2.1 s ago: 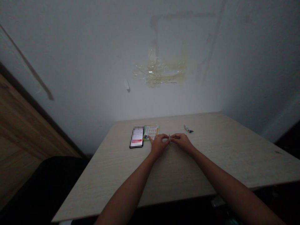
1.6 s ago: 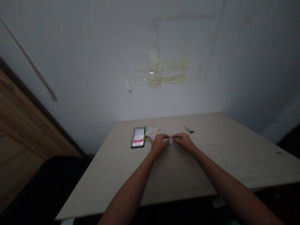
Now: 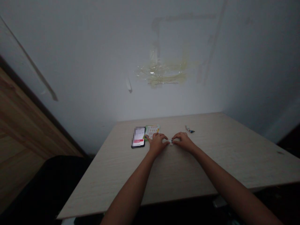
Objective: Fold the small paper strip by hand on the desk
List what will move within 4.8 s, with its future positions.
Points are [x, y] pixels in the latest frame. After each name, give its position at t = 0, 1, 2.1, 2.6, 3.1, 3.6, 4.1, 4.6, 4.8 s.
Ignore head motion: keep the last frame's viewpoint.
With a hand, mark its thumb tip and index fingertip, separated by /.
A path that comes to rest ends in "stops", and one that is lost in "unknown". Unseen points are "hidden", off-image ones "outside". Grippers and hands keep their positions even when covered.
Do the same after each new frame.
left hand: [169, 142]/[168, 140] [168, 139]/[168, 137] [167, 139]/[168, 139] [167, 138]/[168, 138] [168, 138]/[168, 138] [166, 136]/[166, 136] [167, 138]/[167, 136] stops

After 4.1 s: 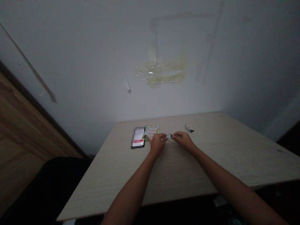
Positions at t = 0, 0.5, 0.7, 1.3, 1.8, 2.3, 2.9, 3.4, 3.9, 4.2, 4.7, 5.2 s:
left hand: [166, 138]/[167, 136] [166, 138]/[167, 136] [166, 138]/[167, 136] [168, 140]/[168, 140] stops
right hand: [173, 137]/[172, 137] [172, 137]/[172, 137] [173, 138]/[171, 136] [172, 139]/[172, 139] [173, 139]/[172, 139] [173, 140]/[172, 139] [172, 142]/[172, 138] [173, 141]/[172, 142] [172, 142]/[171, 143] [172, 142]/[171, 143] [171, 142]/[171, 143] [173, 139]/[171, 140]

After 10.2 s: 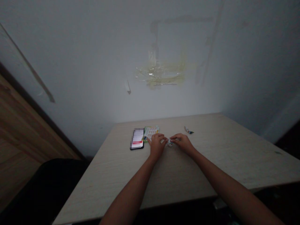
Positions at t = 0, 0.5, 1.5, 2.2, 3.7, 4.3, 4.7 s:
right hand: [171, 140]/[170, 139] [171, 139]/[170, 139] [176, 135]/[175, 136] [175, 138]/[175, 138] [171, 139]/[174, 139] stops

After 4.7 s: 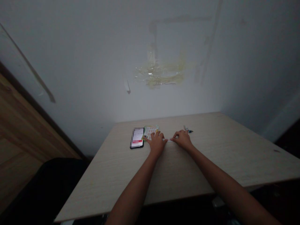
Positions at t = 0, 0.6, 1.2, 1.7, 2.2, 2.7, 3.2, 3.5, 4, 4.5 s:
left hand: [167, 139]/[164, 139] [167, 141]/[164, 141] [169, 143]/[168, 139] [170, 144]/[169, 143] [171, 145]/[170, 141] [170, 144]/[169, 142] [170, 144]/[170, 139] stops

